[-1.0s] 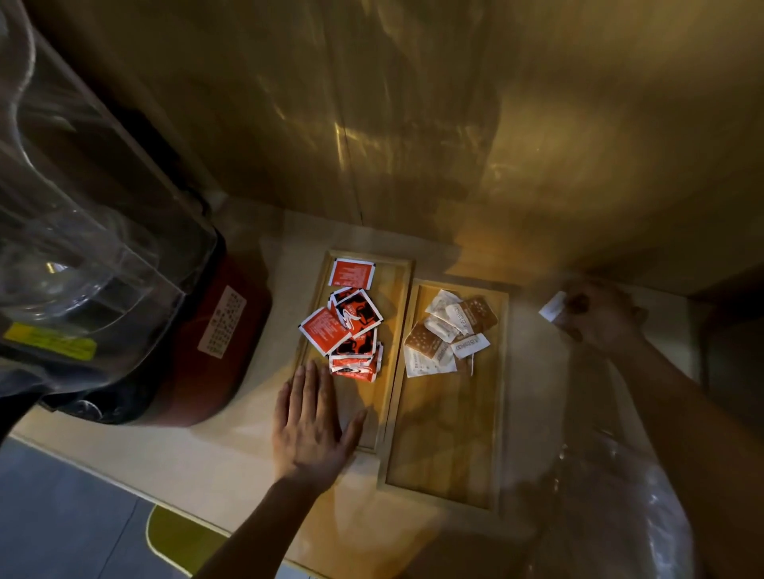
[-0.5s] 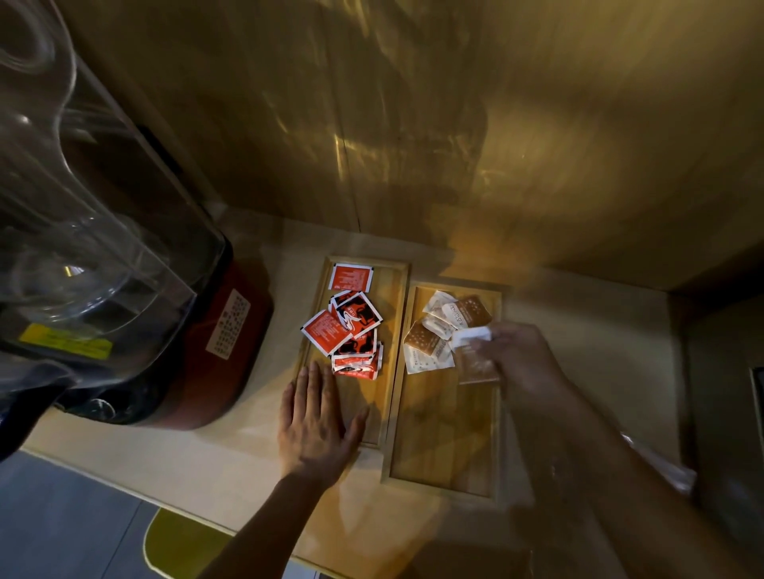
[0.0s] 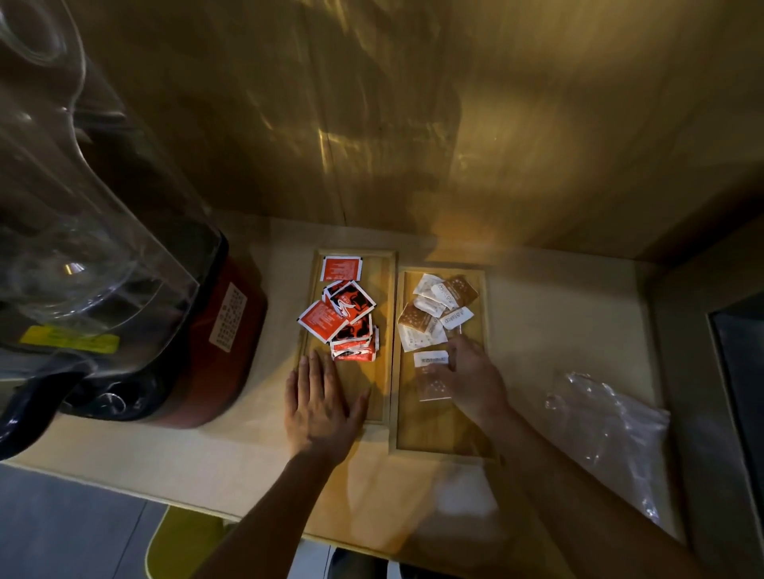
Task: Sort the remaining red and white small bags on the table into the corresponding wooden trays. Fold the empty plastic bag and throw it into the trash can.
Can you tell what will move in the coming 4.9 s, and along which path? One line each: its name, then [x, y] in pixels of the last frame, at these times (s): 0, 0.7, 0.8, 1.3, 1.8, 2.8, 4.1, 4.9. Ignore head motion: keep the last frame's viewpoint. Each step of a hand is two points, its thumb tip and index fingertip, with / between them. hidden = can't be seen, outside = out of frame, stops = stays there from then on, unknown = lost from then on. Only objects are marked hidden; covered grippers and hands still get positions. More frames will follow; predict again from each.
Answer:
clear plastic zip bag: [606, 460] [565, 481] [551, 477] [542, 482] [547, 463] [516, 430] [448, 397] [159, 548]
left hand: [368, 386]/[322, 347] [537, 431]/[512, 394] [561, 442]/[537, 401] [582, 450]/[571, 451] [590, 401]/[582, 412] [519, 405]/[524, 408] [428, 426]/[429, 404] outside
right hand: [430, 362]/[439, 339] [612, 436]/[613, 427] [628, 458]/[637, 446] [609, 475]/[618, 486] [644, 433]/[648, 447] [597, 423]/[576, 410] [532, 362]/[478, 384] outside/[118, 563]

